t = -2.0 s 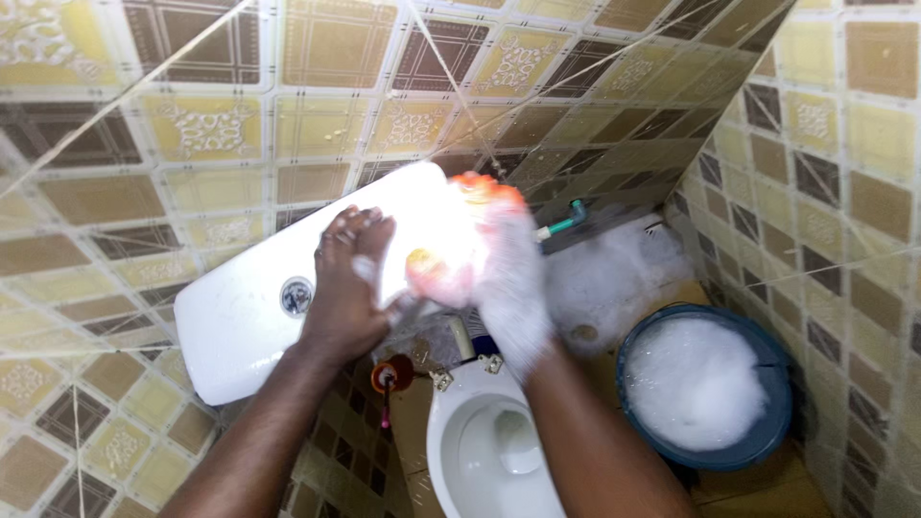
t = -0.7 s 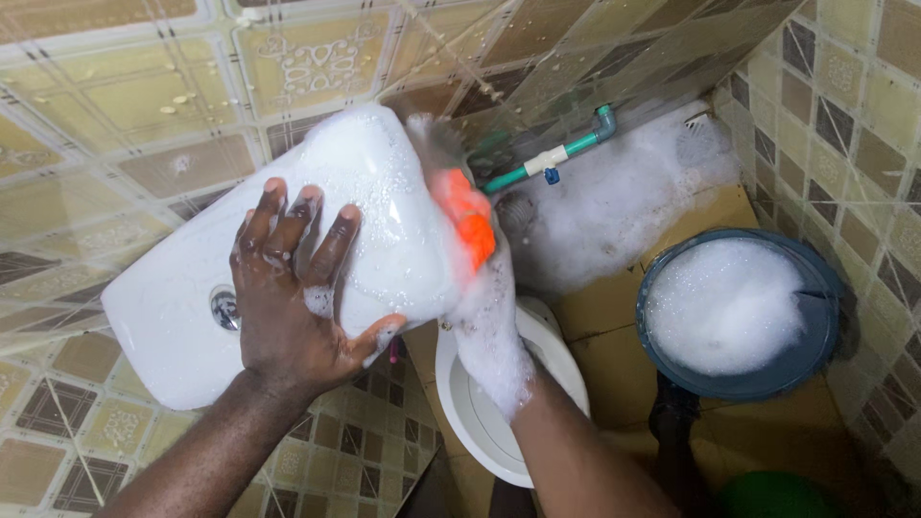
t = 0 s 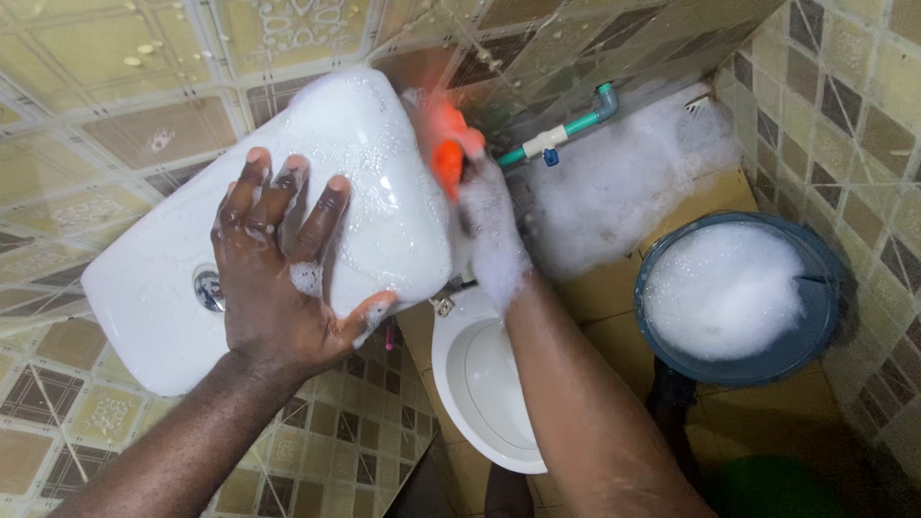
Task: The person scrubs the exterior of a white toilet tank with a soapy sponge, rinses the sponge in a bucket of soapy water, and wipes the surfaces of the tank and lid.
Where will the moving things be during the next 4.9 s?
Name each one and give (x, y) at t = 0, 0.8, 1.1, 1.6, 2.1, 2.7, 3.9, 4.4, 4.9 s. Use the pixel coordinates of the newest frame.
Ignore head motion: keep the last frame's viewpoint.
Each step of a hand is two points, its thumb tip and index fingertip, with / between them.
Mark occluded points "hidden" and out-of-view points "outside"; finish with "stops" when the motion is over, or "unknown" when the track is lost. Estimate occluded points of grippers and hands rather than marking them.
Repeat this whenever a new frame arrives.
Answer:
orange soapy sponge: (449, 144) (458, 218) (468, 176) (456, 251) (442, 286) (379, 325) (416, 330) (381, 311) (353, 310)
left hand: (395, 288)/(343, 183) (389, 283)/(344, 180) (380, 269)/(333, 168) (363, 265)/(311, 167) (291, 355)/(263, 278) (278, 354)/(291, 280) (48, 386)/(93, 291) (175, 428)/(202, 395) (233, 421)/(247, 397)
right hand: (439, 153)/(433, 131) (462, 213)/(447, 169) (458, 177)/(457, 138) (405, 227)/(412, 186) (415, 273)/(418, 231) (418, 272)/(411, 240) (388, 298)/(368, 271) (371, 293)/(334, 251) (340, 271)/(304, 248)

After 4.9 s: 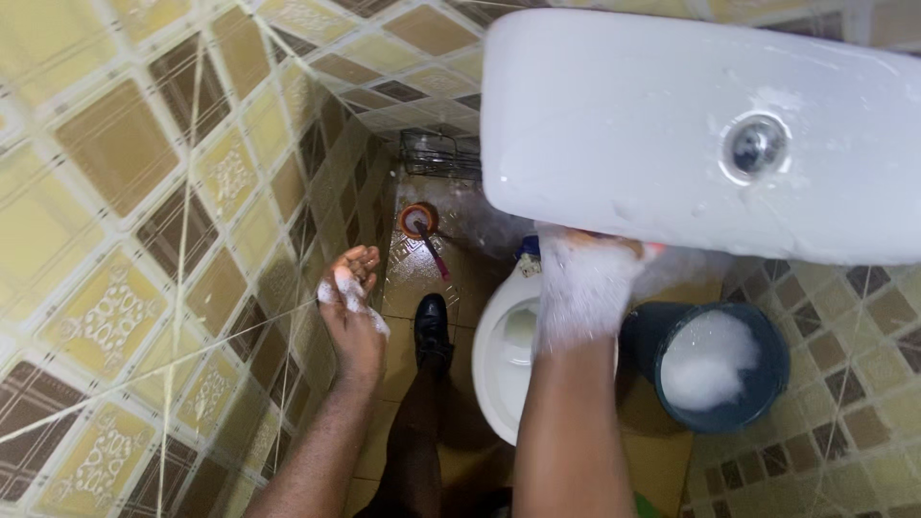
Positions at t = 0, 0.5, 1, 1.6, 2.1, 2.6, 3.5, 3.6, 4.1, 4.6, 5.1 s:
orange soapy sponge: (612, 240) (524, 210) (517, 81) (495, 176) (515, 170) (496, 137) (511, 110) (508, 122) (503, 125) (516, 146) (469, 124)
left hand: (343, 270)/(359, 253) (325, 275)/(344, 259) (460, 131)/(446, 35) (484, 155)/(489, 127) (502, 188)/(513, 166) (491, 153)/(494, 122) (511, 126)/(505, 88) (506, 132)/(504, 111) (500, 133)/(502, 110) (504, 171)/(487, 148) (447, 148)/(473, 84)
right hand: (639, 200)/(608, 156) (536, 199)/(504, 187) (518, 120)/(550, 19) (625, 68)/(640, 13) (560, 203)/(549, 65) (555, 224)/(524, 93) (549, 225)/(512, 94) (548, 226)/(514, 97) (542, 223)/(512, 103) (556, 228)/(495, 160) (537, 222)/(495, 148)

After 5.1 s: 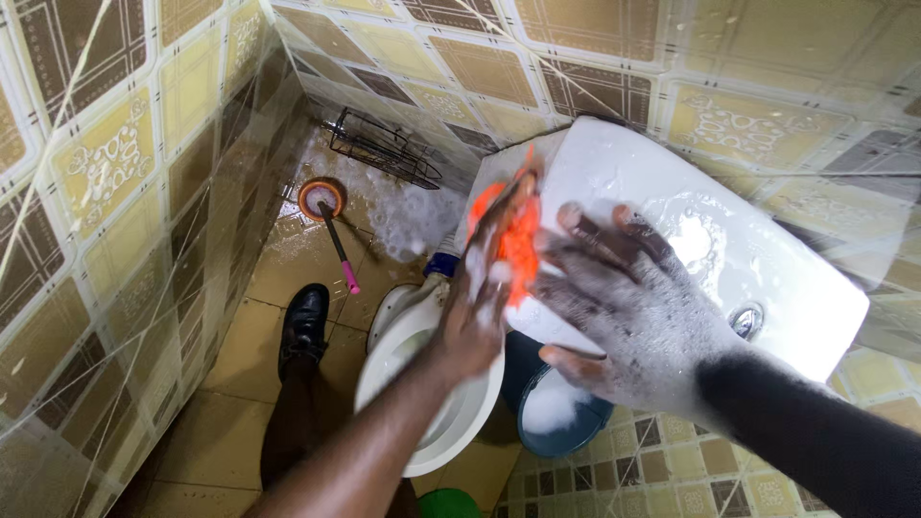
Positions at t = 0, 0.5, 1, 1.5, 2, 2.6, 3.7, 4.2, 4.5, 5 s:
orange soapy sponge: (511, 237) (528, 275) (491, 251) (473, 224) (462, 218) (444, 233) (728, 249) (833, 342) (624, 318) (747, 366)
left hand: (491, 261)/(518, 194) (516, 308)/(543, 218) (466, 260)/(500, 206) (464, 233)/(467, 198) (456, 222)/(460, 208) (452, 235)/(469, 229) (450, 391)/(442, 285) (512, 357)/(522, 260) (550, 355)/(559, 252) (684, 316)/(708, 249)
right hand: (550, 352)/(533, 274) (543, 361)/(558, 264) (543, 348)/(554, 253) (545, 342)/(559, 254) (543, 335)/(555, 248) (538, 329)/(549, 232) (795, 283)/(764, 238) (897, 357)/(858, 304) (676, 337)/(652, 280) (763, 370)/(799, 330)

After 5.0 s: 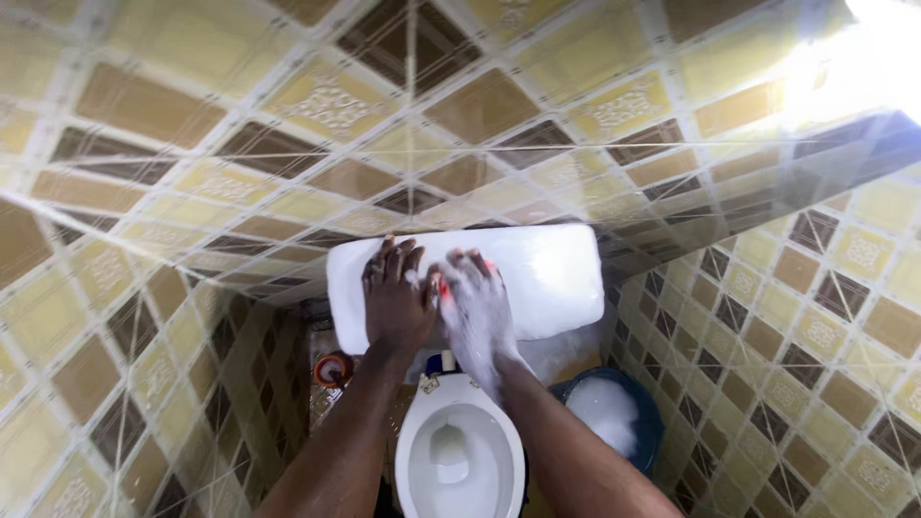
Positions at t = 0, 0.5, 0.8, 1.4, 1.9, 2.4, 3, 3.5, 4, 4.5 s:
orange soapy sponge: (460, 283) (579, 266) (583, 218) (587, 209) (543, 209) (559, 200) (506, 209) (538, 218) (556, 225) (582, 205)
left hand: (435, 279)/(421, 244) (469, 304)/(451, 243) (475, 325)/(465, 253) (479, 321)/(466, 252) (480, 322)/(467, 252) (483, 321)/(466, 252) (480, 316)/(458, 249) (475, 309)/(447, 251) stops
right hand: (471, 280)/(470, 252) (561, 265)/(588, 250) (590, 238)/(580, 235) (600, 196)/(585, 197) (565, 204)/(557, 204) (574, 199)/(564, 193) (522, 204)/(515, 202) (557, 210)/(560, 211) (559, 227)/(570, 214) (590, 202)/(600, 190)

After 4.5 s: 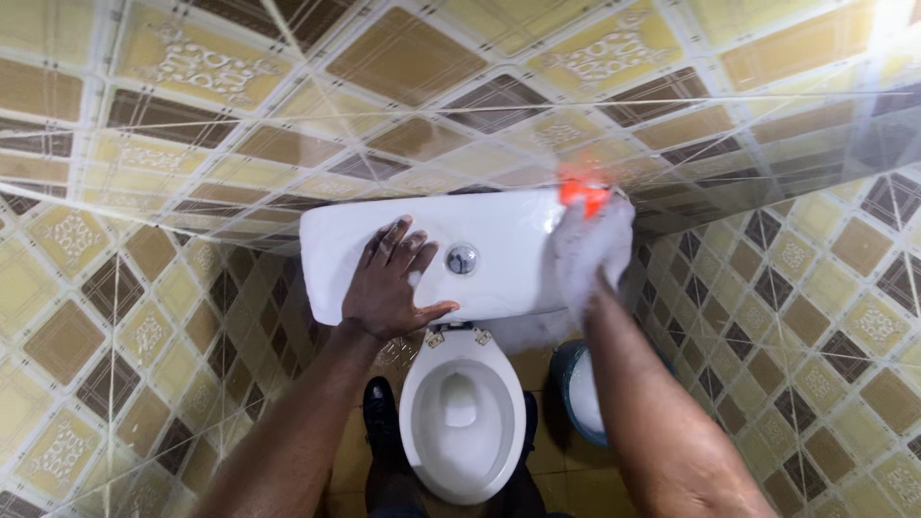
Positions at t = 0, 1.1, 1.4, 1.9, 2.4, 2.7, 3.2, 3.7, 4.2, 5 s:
orange soapy sponge: (584, 196) (595, 207) (497, 277) (445, 282) (437, 250) (530, 243) (426, 245) (373, 309) (340, 310) (591, 267)
left hand: (455, 306)/(433, 242) (453, 296)/(436, 241) (449, 286)/(433, 237) (412, 256)/(388, 217) (402, 264)/(378, 221) (414, 272)/(373, 225) (297, 315)/(290, 274) (191, 383)/(209, 324) (261, 328)/(253, 290) (443, 262)/(410, 231)
right hand: (591, 194)/(609, 177) (597, 197)/(607, 186) (488, 291)/(499, 249) (442, 298)/(458, 244) (453, 291)/(449, 247) (494, 247)/(515, 211) (389, 252)/(394, 237) (366, 283)/(362, 270) (354, 298)/(343, 288) (594, 268)/(589, 261)

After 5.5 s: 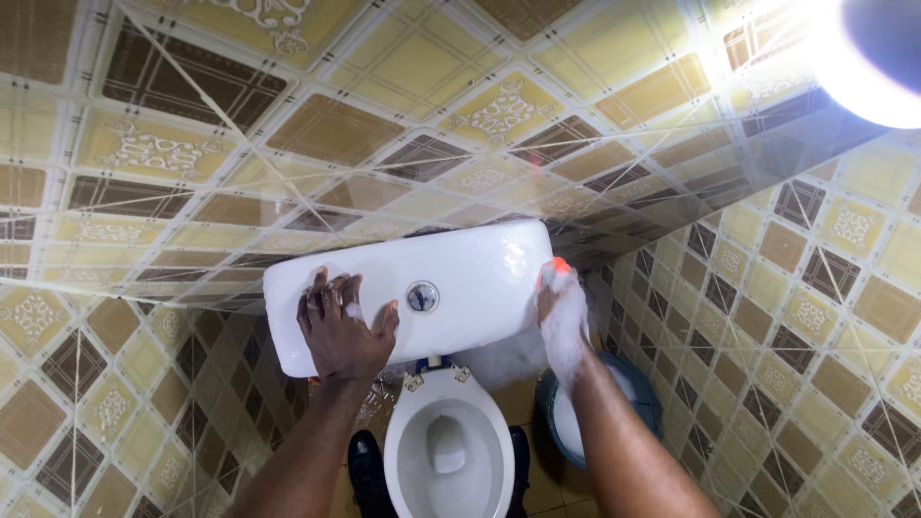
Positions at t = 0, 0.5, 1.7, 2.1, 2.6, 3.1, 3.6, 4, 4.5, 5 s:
orange soapy sponge: (558, 270) (535, 222) (369, 272) (352, 339) (505, 328) (488, 308) (493, 301) (495, 323) (400, 354) (428, 350)
left hand: (391, 304)/(352, 276) (386, 303)/(347, 277) (122, 439)/(165, 381) (213, 410)/(206, 368) (463, 358)/(474, 282) (465, 359)/(468, 289) (469, 349)/(467, 288) (473, 344)/(468, 288) (486, 328)/(489, 288) (493, 327)/(497, 295)
right hand: (562, 267)/(555, 269) (533, 223)/(528, 220) (384, 229)/(364, 241) (362, 333)/(361, 318) (519, 304)/(514, 274) (493, 309)/(481, 289) (499, 306)/(484, 284) (477, 329)/(478, 306) (444, 339)/(449, 320) (455, 332)/(461, 318)

